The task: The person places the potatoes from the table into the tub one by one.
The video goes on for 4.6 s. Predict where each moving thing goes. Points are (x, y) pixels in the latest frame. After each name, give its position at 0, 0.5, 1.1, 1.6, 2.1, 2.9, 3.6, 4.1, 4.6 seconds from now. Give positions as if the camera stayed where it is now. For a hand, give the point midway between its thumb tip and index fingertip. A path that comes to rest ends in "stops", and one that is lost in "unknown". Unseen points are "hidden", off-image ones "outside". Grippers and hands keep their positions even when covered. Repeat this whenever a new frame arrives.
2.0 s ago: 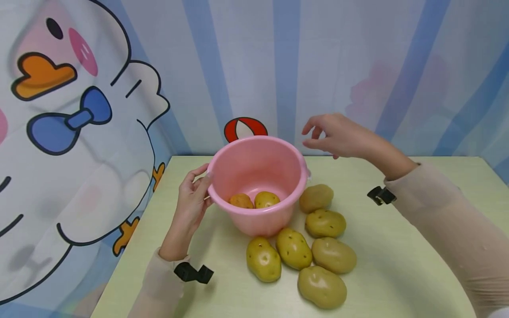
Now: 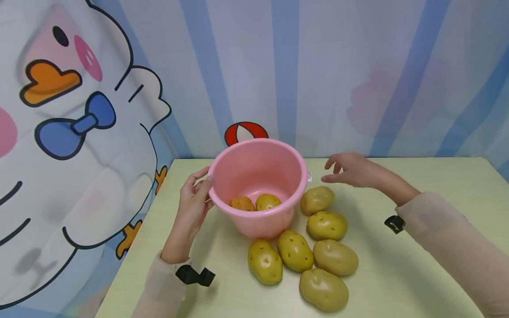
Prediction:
right hand: (317, 174) (317, 180) (312, 184) (307, 189) (305, 193) stops

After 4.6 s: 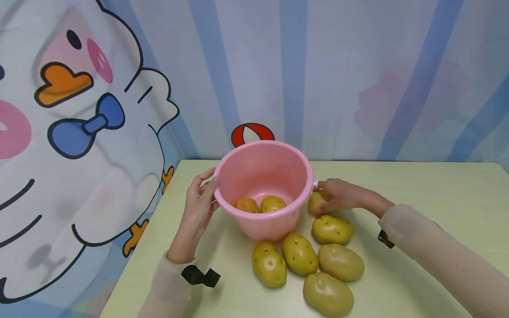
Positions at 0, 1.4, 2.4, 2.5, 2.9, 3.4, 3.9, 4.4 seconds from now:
smooth tan potato: (324, 201) (337, 192) (343, 186) (343, 185) (345, 181) (346, 176) (345, 172) (343, 165)
right hand: (307, 198) (320, 189) (326, 183) (327, 182) (328, 179) (329, 174) (328, 170) (327, 165)

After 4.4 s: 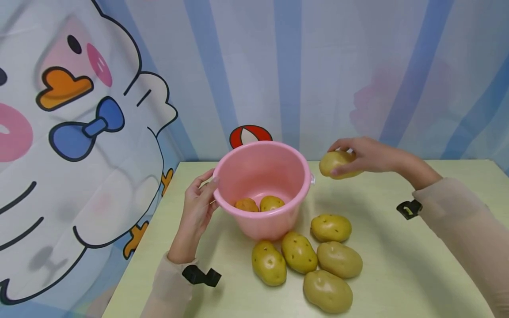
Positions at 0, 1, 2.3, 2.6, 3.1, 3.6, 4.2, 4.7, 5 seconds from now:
smooth tan potato: (340, 164) (334, 153) (314, 149) (309, 150) (296, 152) (284, 155) (270, 154) (263, 150) (256, 188)
right hand: (323, 164) (318, 153) (298, 150) (293, 152) (282, 154) (272, 157) (260, 157) (254, 153) (255, 147)

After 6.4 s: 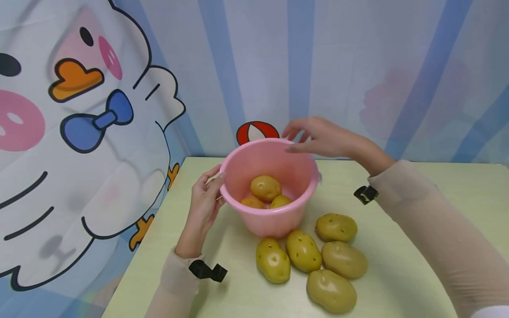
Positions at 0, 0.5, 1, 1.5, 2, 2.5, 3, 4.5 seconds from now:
right hand: (282, 146) (291, 146) (299, 147) (307, 152) (313, 157) (316, 170) (317, 183) (321, 208)

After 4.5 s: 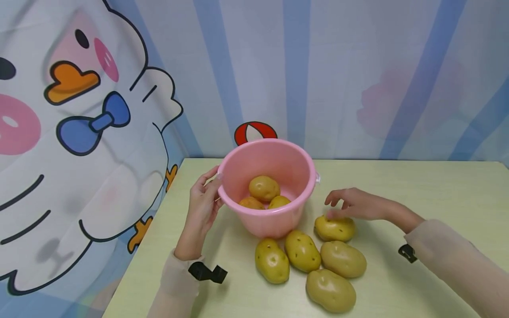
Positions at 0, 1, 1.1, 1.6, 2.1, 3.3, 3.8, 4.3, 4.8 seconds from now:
yellow potato with dark spots: (335, 228) (335, 227) (335, 227) (334, 227) (334, 227) (335, 222) (339, 218) (342, 212) (344, 205)
right hand: (320, 207) (317, 219) (316, 219) (315, 220) (315, 220) (316, 215) (319, 212) (321, 206) (323, 199)

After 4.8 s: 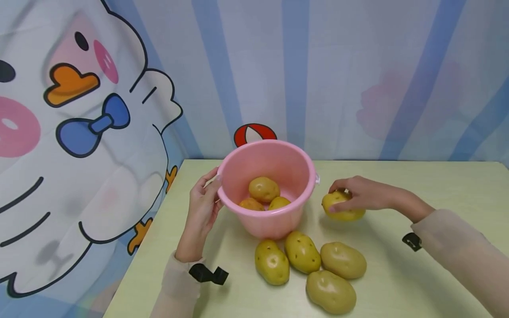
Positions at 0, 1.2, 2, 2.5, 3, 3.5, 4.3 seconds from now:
yellow potato with dark spots: (344, 206) (350, 187) (349, 175) (348, 167) (342, 161) (330, 157) (306, 162)
right hand: (323, 200) (327, 183) (327, 171) (326, 165) (320, 159) (310, 157) (288, 162)

